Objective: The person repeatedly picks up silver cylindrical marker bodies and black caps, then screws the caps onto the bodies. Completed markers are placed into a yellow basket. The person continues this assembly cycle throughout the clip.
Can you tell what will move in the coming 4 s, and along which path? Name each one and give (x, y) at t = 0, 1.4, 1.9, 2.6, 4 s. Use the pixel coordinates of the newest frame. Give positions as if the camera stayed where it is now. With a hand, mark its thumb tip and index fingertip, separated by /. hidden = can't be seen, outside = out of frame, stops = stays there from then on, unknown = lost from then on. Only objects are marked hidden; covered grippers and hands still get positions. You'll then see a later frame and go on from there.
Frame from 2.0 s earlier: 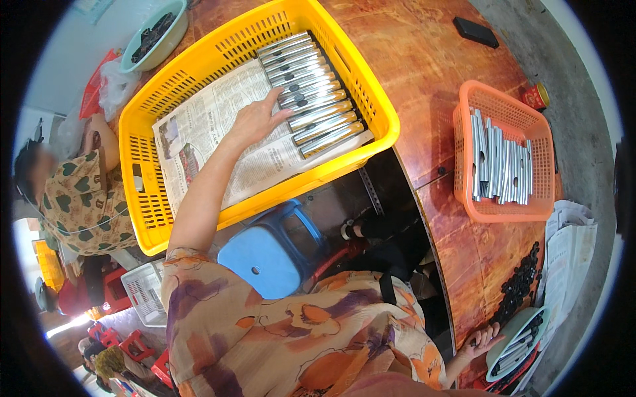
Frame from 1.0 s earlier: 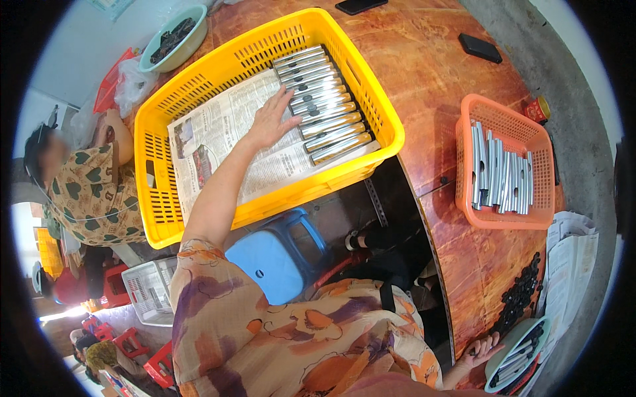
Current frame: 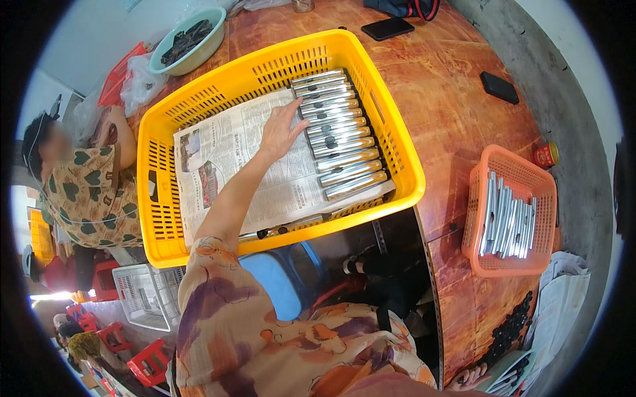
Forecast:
metal punch tool with flat round head: (460, 380) (467, 370) (468, 371) hidden (516, 364)
silver marker body: hidden (500, 374) (500, 374) (502, 374) (496, 335)
left hand: (308, 122)/(299, 99) (286, 102)/(283, 87) (341, 107)/(335, 89) (482, 381)/(490, 377) (500, 350)/(497, 345)
right hand: (490, 373)/(483, 373) (486, 365)/(475, 368) (482, 361)/(471, 369) (501, 377)/(500, 382) (539, 361)/(524, 366)

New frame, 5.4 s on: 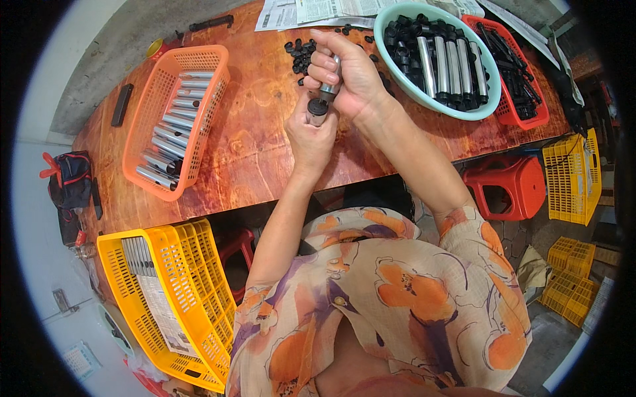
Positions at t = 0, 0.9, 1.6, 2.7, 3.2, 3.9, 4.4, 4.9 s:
metal punch tool with flat round head: (331, 78) (313, 90) (314, 119) (364, 86) (359, 135) (362, 130) (356, 136) (359, 131)
silver marker body: (317, 116) (308, 132) (312, 144) (216, 172) (131, 309) (144, 268) (155, 261) (157, 264)
black plastic cap: (317, 106) (309, 124) hidden (220, 138) (123, 302) (167, 273) (178, 266) hidden
left hand: (332, 107)/(325, 93) (326, 121)/(318, 116) (334, 129)/(323, 130) (230, 169)/(224, 165) (137, 303)/(138, 297) (170, 271)/(170, 267) (182, 267)/(172, 259) (190, 267)/(184, 269)
right hand: (318, 33)/(334, 51) (274, 78)/(294, 99) (277, 126)/(298, 135) (363, 27)/(381, 59) (344, 88)/(359, 109) (340, 85)/(351, 103) (332, 89)/(345, 106) (338, 85)/(348, 103)

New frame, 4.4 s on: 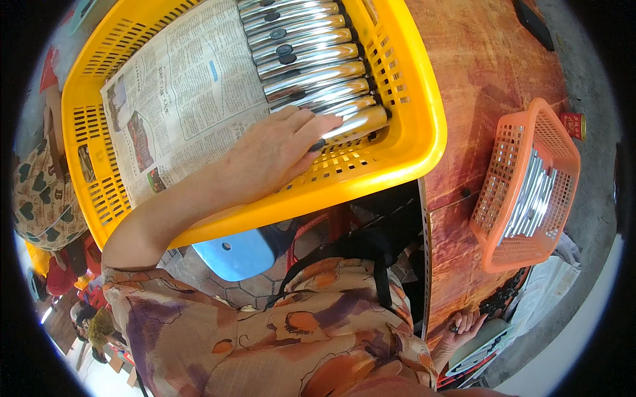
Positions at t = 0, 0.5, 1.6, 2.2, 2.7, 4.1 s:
metal punch tool with flat round head: (454, 327) (456, 324) hidden hidden (486, 337) (506, 309)
silver marker body: (348, 128) (332, 123) (476, 361) stops
silver marker body: hidden hidden (478, 361) (496, 360) (484, 315) (477, 320)
left hand: (315, 155)/(330, 132) (310, 157)/(303, 142) (393, 247)/(404, 224) (469, 361)/(490, 352) (482, 317)/(488, 310) (477, 327)/(475, 309)
right hand: (487, 314)/(475, 325) (487, 315)/(475, 324) (484, 358)/(476, 355) (493, 354)/(491, 356) (489, 331)/(486, 325) (503, 308)/(505, 308)

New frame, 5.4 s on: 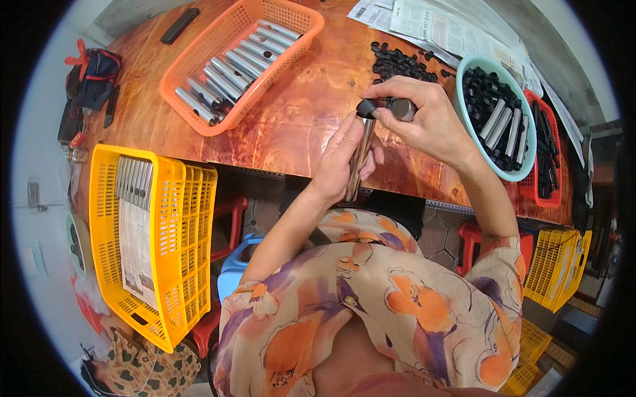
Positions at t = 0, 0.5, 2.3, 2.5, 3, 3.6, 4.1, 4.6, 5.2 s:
metal punch tool with flat round head: (400, 108) (414, 137) (404, 105) (403, 107) (413, 104) (403, 111) (417, 137) (422, 116) (414, 136)
silver marker body: (360, 156) (361, 153) (366, 138) (367, 137) (369, 141) (364, 157) (363, 161) (380, 151) (374, 149)
black plastic cap: (367, 108) (369, 118) (376, 126) (377, 125) (375, 127) hidden hidden hidden (396, 139)
left hand: (356, 120)/(376, 110) (359, 117)/(380, 133) (386, 134)/(375, 134) (389, 134)/(377, 131) (386, 138)/(375, 127) (393, 168)/(390, 147) (389, 166)/(387, 143) (396, 152)/(394, 149) (378, 160)/(357, 142)
right hand: (384, 109)/(375, 94) (393, 129)/(384, 116) (413, 59)/(418, 83) (409, 58)/(415, 83) (398, 69)/(398, 91) (375, 112)/(383, 130) (386, 131)/(393, 149) (398, 104)/(405, 124) (437, 71)/(435, 113)

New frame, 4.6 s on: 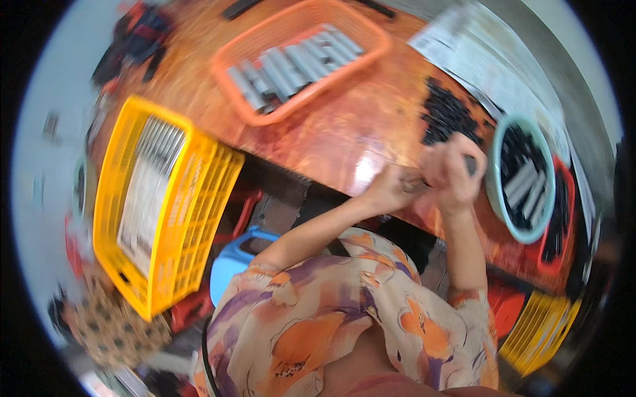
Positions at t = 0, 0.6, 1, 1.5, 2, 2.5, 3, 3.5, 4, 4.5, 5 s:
metal punch tool with flat round head: (465, 166) (454, 182) (427, 178) (428, 185) (436, 185) (437, 185) (436, 187) stops
silver marker body: (412, 184) (398, 186) (126, 169) (145, 180) (153, 209) (185, 160) (184, 160) (178, 160) (182, 162) (179, 170) (179, 170)
black plastic cap: hidden (434, 178) (245, 171) (139, 171) (146, 227) (196, 177) hidden hidden hidden hidden hidden
left hand: (427, 189)/(425, 185) (411, 193)/(396, 170) (144, 149)/(150, 150) (152, 170)/(151, 170) (154, 225)/(151, 223) (200, 182)/(191, 178) (195, 186)/(190, 181) (194, 173)/(190, 161) (202, 162)/(199, 141) (197, 174)/(182, 149) (198, 176)/(176, 149)
right hand: (447, 148)/(447, 168) (493, 131)/(479, 167) (447, 132)/(446, 158) (446, 141)/(445, 165) stops

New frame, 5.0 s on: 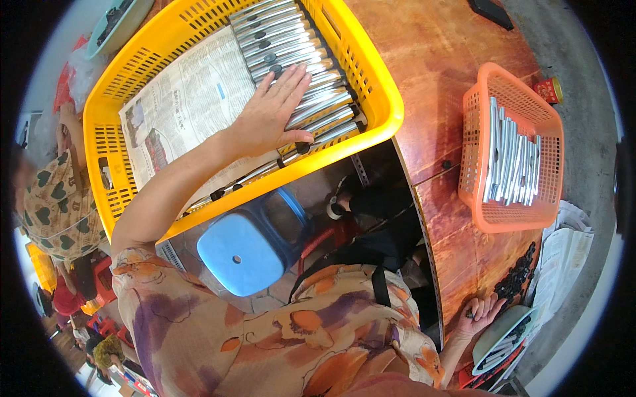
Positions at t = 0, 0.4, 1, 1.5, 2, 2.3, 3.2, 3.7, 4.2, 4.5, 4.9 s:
left hand: (310, 137)/(308, 76) (301, 97)/(285, 50) (329, 118)/(339, 86) (336, 120)/(341, 80) (230, 42)/(236, 44) (264, 62)/(245, 54) (234, 26)/(240, 27) (219, 10)/(246, 9) (247, 24)/(242, 16) (260, 25)/(255, 14) (276, 22)/(260, 15)

